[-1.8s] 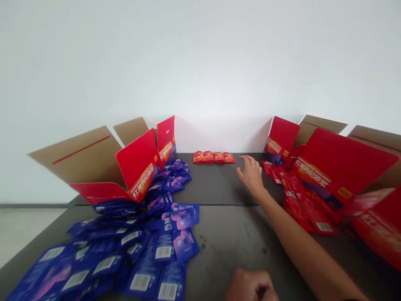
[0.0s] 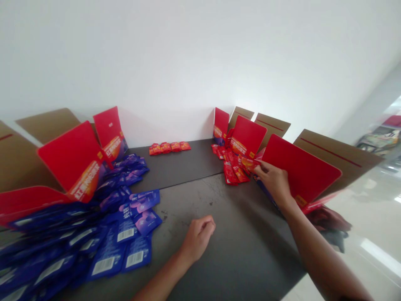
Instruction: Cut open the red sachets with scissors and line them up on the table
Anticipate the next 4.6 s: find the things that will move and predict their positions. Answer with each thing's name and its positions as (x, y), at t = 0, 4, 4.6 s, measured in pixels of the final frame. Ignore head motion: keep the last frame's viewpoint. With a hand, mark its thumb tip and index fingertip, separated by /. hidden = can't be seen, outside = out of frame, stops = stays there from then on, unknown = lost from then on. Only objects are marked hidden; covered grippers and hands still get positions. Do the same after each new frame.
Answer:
red sachet: (250, 166) (185, 145) (185, 144)
right hand: (255, 166)/(252, 162) (191, 142)/(192, 143) (190, 148)/(195, 142)

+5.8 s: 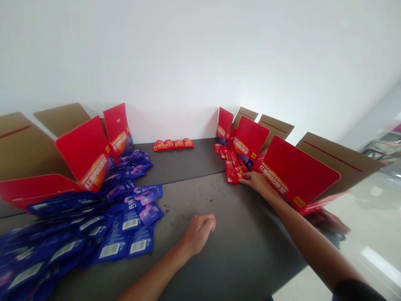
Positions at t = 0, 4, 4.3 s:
red sachet: (241, 174) (197, 142) (197, 142)
right hand: (240, 180)/(241, 179) (199, 149)/(203, 141) (229, 172)/(232, 166)

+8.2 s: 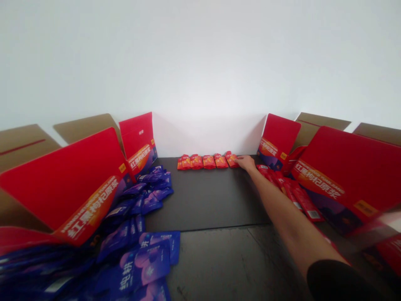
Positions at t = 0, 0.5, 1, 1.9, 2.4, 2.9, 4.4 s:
red sachet: hidden hidden hidden (312, 234) (309, 232) (307, 234) outside
right hand: (235, 161)/(237, 159) (237, 157)/(240, 157) (261, 179)/(265, 176) (304, 247)/(311, 234) (313, 248)/(307, 230) (315, 246)/(305, 229) outside

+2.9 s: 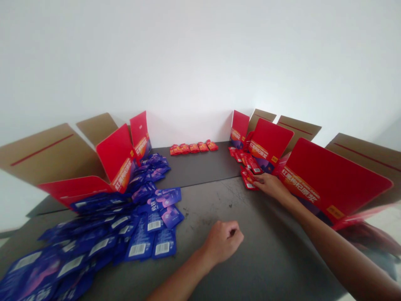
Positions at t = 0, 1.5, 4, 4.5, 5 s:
red sachet: (251, 177) (219, 188) (219, 143) (222, 145) (222, 145)
left hand: (238, 234)/(234, 241) (213, 200)/(217, 204) unknown
right hand: (254, 182)/(251, 177) (224, 200)/(221, 206) (221, 146)/(221, 145) (248, 182)/(255, 180) unknown

